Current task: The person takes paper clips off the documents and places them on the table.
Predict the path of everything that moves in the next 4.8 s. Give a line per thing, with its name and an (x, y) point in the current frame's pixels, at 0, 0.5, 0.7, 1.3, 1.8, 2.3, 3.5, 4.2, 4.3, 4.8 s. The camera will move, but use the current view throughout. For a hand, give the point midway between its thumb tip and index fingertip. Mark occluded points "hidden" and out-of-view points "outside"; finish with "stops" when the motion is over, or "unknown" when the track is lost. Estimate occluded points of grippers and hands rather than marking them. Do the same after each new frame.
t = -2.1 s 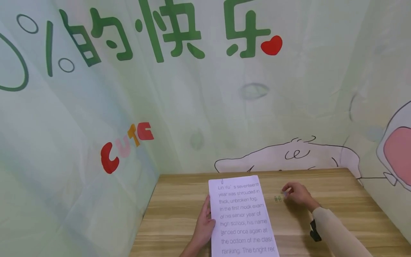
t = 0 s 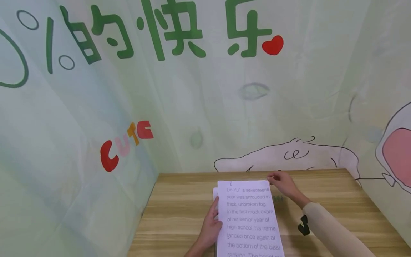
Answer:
stack of printed white sheets: (249, 222) (250, 222) (251, 222) (255, 223) (259, 223) (261, 222) (267, 222) stops
bluish paper clip: (231, 183) (233, 183) (234, 184) (239, 184) (243, 183) (245, 182) hidden hidden hidden hidden
left hand: (212, 207) (214, 208) (215, 207) (219, 208) (223, 208) (223, 207) (228, 207) stops
right hand: (259, 177) (254, 173) (252, 173) (245, 173) (240, 175) (236, 179) (238, 182) stops

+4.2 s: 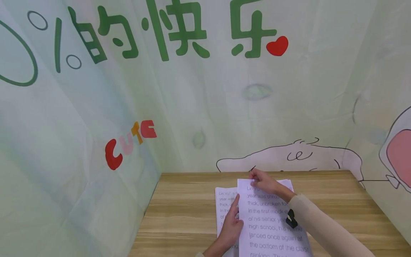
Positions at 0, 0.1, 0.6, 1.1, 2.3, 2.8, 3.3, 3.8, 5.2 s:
stack of printed white sheets: (271, 222) (271, 222) (271, 222) (272, 222) (271, 223) (270, 223) (271, 225) (267, 223) (256, 220)
bluish paper clip: hidden hidden hidden hidden (258, 175) (264, 175) (272, 174) (276, 176) (282, 179)
left hand: (232, 205) (232, 205) (233, 206) (233, 206) (233, 208) (232, 208) (232, 210) (229, 208) (219, 207)
right hand: (242, 180) (242, 180) (242, 180) (242, 179) (248, 173) (253, 173) (261, 173) (265, 174) (273, 179)

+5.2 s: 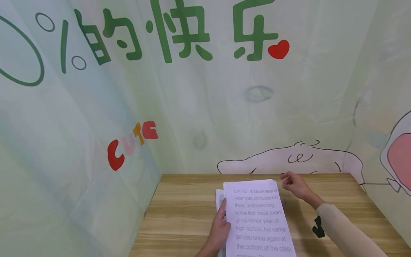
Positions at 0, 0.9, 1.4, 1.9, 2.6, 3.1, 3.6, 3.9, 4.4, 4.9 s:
stack of printed white sheets: (257, 222) (251, 219) (250, 219) (250, 219) (249, 218) (247, 217) (240, 216) (233, 216) (224, 217) (210, 219)
bluish paper clip: (283, 181) (284, 191) (284, 196) (286, 198) (288, 202) stops
left hand: (220, 209) (215, 209) (214, 208) (214, 208) (212, 208) (210, 206) (203, 205) (198, 204) (192, 204) (181, 205)
right hand: (273, 181) (275, 191) (277, 195) (278, 198) (279, 200) (279, 200) (278, 198) (281, 197) stops

